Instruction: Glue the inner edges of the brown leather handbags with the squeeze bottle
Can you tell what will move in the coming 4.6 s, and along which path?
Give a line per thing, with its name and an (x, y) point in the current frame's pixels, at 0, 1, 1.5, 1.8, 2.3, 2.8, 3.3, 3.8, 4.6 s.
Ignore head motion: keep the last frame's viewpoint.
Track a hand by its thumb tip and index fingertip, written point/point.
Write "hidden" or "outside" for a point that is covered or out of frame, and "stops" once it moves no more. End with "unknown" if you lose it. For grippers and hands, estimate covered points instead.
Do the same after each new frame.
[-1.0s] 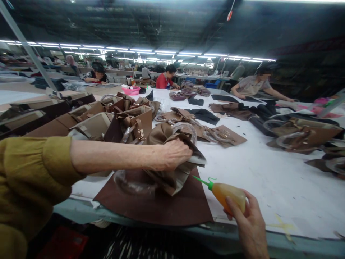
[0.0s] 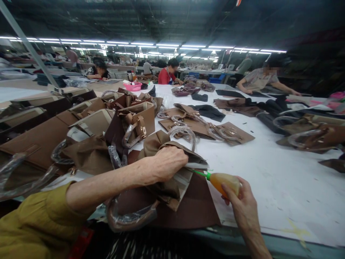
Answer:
glue squeeze bottle with green nozzle: (224, 184) (223, 188) (223, 191) (224, 192) (223, 195) (224, 202) (223, 211) (223, 223) (226, 235)
brown leather handbag: (168, 173) (165, 179) (163, 181) (164, 183) (163, 185) (162, 187) stops
left hand: (173, 165)/(178, 166) (171, 169)/(174, 172) (171, 171)/(173, 174) (169, 173)/(172, 175) (168, 175)/(172, 178) stops
right hand: (224, 182)/(231, 177) (222, 186)/(230, 181) (224, 189)/(229, 184) (224, 189)/(229, 185) (223, 192)/(227, 188) (224, 198)/(226, 193) (223, 208)/(224, 199) (221, 216)/(224, 208) (225, 225)/(227, 220)

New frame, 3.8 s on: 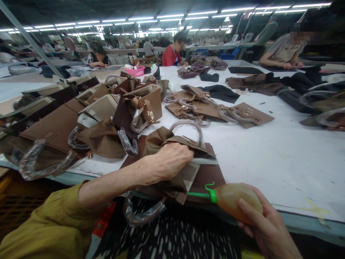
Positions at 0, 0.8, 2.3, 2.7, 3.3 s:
glue squeeze bottle with green nozzle: (237, 201) (240, 211) hidden (239, 190) (237, 169)
brown leather handbag: (174, 170) (174, 169) (174, 168) (175, 163) (176, 153)
left hand: (179, 159)/(184, 161) (179, 158)/(184, 161) (178, 159)/(185, 160) (182, 153)/(185, 156) (186, 142)/(185, 146)
right hand: (237, 195)/(238, 187) (241, 203)/(241, 198) unknown

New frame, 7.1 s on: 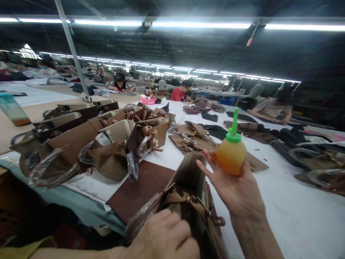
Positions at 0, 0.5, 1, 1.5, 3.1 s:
glue squeeze bottle with green nozzle: (232, 153) (236, 157) (247, 169) (233, 163) (254, 165)
brown leather handbag: (186, 209) (183, 209) (184, 200) (181, 200) (193, 201)
left hand: outside/(188, 252) (199, 213)/(193, 213) (178, 189)/(187, 193) (174, 174)/(166, 180) (181, 169)/(181, 166)
right hand: (243, 151)/(227, 148) (255, 154)/(231, 149) (263, 159)/(241, 156) (243, 154)/(228, 153) (262, 161)/(250, 156)

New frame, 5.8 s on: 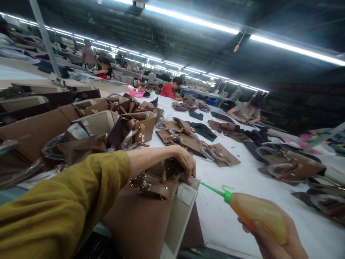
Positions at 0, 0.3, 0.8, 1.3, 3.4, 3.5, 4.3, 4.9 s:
glue squeeze bottle with green nozzle: (256, 214) (253, 213) (252, 215) (260, 221) hidden (251, 223) (234, 210) (220, 218)
brown leather handbag: (156, 209) (156, 209) (157, 209) (160, 208) (169, 183) (166, 182) (164, 179) (163, 179)
left hand: (188, 188)/(187, 185) (188, 186)/(189, 186) (189, 188)/(189, 188) (192, 191)/(189, 181) (198, 164)/(198, 167) (195, 165)/(194, 167) (189, 167)/(190, 168) (189, 175)/(188, 178)
right hand: (255, 218)/(262, 202) (252, 217)/(261, 202) (248, 220)/(261, 204) (258, 227)/(269, 210) unknown

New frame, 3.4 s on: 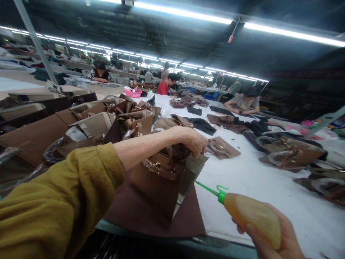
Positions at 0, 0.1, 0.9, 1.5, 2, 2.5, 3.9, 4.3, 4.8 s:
glue squeeze bottle with green nozzle: hidden (248, 209) (232, 198) (220, 207) (211, 210) (209, 216) (209, 224) (208, 229) (208, 231)
brown leather handbag: (167, 176) (164, 176) (163, 174) (161, 173) (160, 176) (154, 190) (152, 194) (148, 202) (146, 205)
left hand: (194, 156)/(194, 160) (192, 158)/(191, 160) (187, 160)/(188, 162) (186, 168)/(186, 170) (183, 178)/(188, 180) (176, 192)/(181, 192) (176, 194)/(177, 192) (171, 204)/(175, 197) (167, 205)/(175, 199)

